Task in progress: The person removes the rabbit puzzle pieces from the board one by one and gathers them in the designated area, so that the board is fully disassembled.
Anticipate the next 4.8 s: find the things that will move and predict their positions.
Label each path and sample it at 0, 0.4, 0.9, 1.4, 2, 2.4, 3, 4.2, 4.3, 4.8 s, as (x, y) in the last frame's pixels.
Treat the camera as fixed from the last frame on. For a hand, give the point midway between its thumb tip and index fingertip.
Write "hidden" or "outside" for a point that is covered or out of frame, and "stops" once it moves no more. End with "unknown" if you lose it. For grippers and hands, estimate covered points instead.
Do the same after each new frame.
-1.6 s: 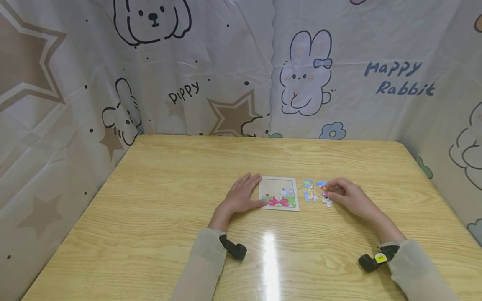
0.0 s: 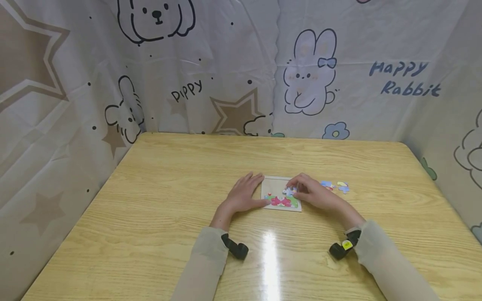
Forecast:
pale blue puzzle piece: (290, 191) (291, 192) (292, 192) (304, 193) (321, 196) (335, 197) (346, 198) stops
right hand: (288, 189) (290, 187) (291, 187) (302, 187) (320, 189) (332, 190) (343, 192) (344, 195) (343, 195) (333, 190)

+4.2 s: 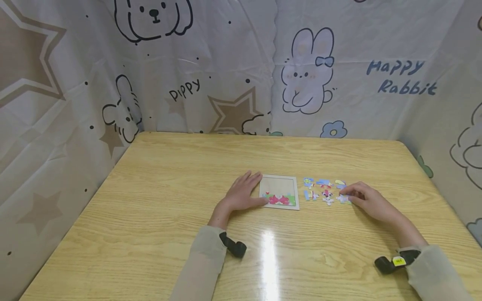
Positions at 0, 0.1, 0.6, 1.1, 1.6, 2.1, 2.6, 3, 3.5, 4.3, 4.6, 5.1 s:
green corner puzzle piece with small flower: (269, 198) (269, 198) (269, 198) (269, 198) (269, 198) (267, 198) (268, 198) (267, 197) (268, 197) (289, 199) (296, 200) (307, 204)
right hand: (341, 193) (341, 193) (330, 189) (300, 190) (276, 193) (268, 195) (268, 195) (267, 194) (269, 191) (289, 193) (298, 195) (307, 198)

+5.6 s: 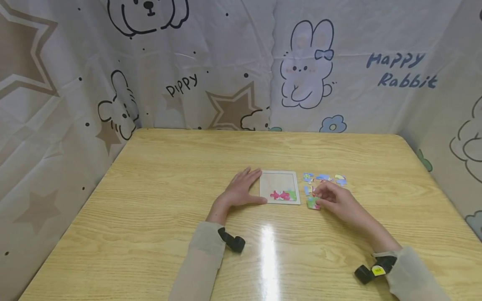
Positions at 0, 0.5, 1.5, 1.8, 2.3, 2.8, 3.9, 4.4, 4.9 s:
red and pink puzzle piece: (279, 196) (279, 196) (279, 196) (279, 196) (279, 195) (278, 195) (287, 196) (304, 198) (316, 200)
right hand: (312, 197) (311, 200) (296, 196) (284, 193) (278, 192) (278, 194) (287, 191) (304, 195) (315, 196)

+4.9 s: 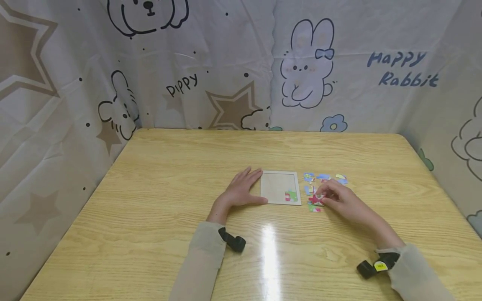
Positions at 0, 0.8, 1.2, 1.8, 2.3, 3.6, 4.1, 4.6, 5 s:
red and pink puzzle piece: (316, 200) (330, 205) (331, 205) (330, 206) hidden hidden hidden hidden (331, 207)
green corner puzzle piece with pink edge: (291, 196) (291, 196) (291, 196) (291, 196) (291, 196) (290, 195) (290, 195) (303, 196) (315, 199)
right hand: (315, 196) (331, 200) (330, 201) (327, 201) (306, 196) (290, 191) (291, 188) (305, 192) (316, 193)

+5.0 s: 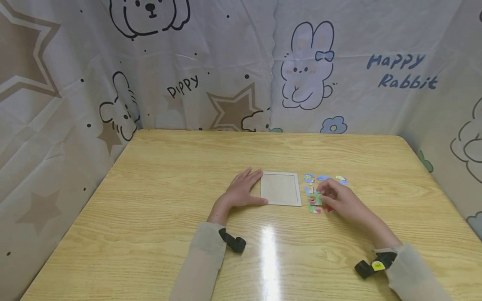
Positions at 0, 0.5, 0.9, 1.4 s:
green corner puzzle piece with pink edge: (316, 200) (332, 202) (343, 204) (352, 207)
right hand: (316, 194) (331, 195) (341, 197) (350, 200)

